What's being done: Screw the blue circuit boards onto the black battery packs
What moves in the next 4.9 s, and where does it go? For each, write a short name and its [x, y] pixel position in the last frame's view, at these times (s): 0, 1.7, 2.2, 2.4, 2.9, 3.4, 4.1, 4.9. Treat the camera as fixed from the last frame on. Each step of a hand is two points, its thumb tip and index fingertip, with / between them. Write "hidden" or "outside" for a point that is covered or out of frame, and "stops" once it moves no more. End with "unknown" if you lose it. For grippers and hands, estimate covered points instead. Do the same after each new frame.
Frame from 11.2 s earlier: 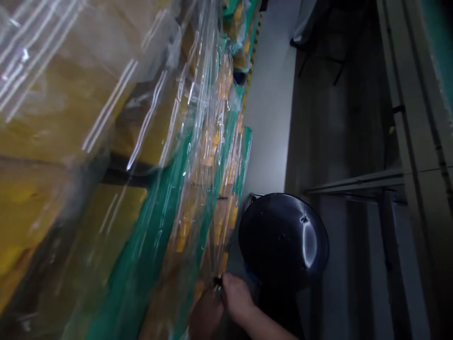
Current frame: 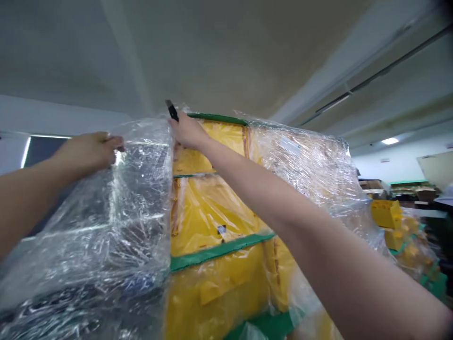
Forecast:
black utility knife: [172, 110] [218, 113] [209, 116] [209, 118] [216, 116] [199, 212] [200, 237] outside
clear plastic stretch wrap: [120, 227] hidden hidden [139, 220] [123, 255] [101, 306] [126, 332] outside
right hand: [174, 116]/[179, 124] [219, 120]/[223, 118] [214, 121]/[216, 119] [215, 122]/[216, 120] [218, 128]/[220, 120] [196, 220]/[198, 208] [194, 247]/[202, 240] outside

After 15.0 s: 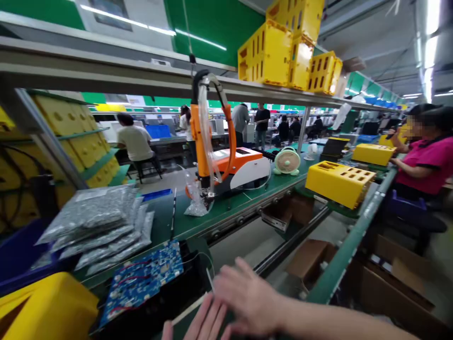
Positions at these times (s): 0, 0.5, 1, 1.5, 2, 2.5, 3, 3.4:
orange electric screwdriver: [200, 142] [200, 142] [224, 137] [215, 141] [202, 147] [208, 160] [206, 159] [203, 158]
right hand: outside/[219, 299] [171, 179]/[194, 150] [217, 145]/[222, 140] [201, 153]/[209, 151] [192, 167]/[194, 159] [198, 177]/[199, 170] stops

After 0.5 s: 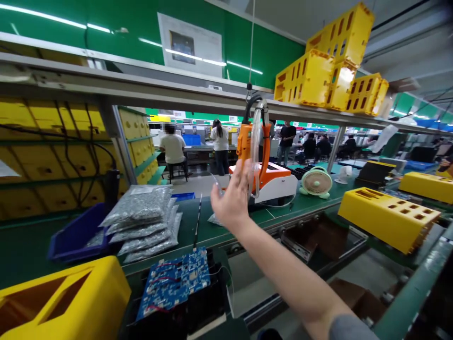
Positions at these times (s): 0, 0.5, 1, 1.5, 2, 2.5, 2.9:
orange electric screwdriver: [244, 151] [265, 152] [264, 156] [255, 161] [257, 174] [255, 172] [253, 171]
right hand: [217, 187]/[240, 162] [256, 159]/[261, 154] [248, 166]/[253, 164] [240, 178]/[242, 170] [242, 188]/[244, 182] stops

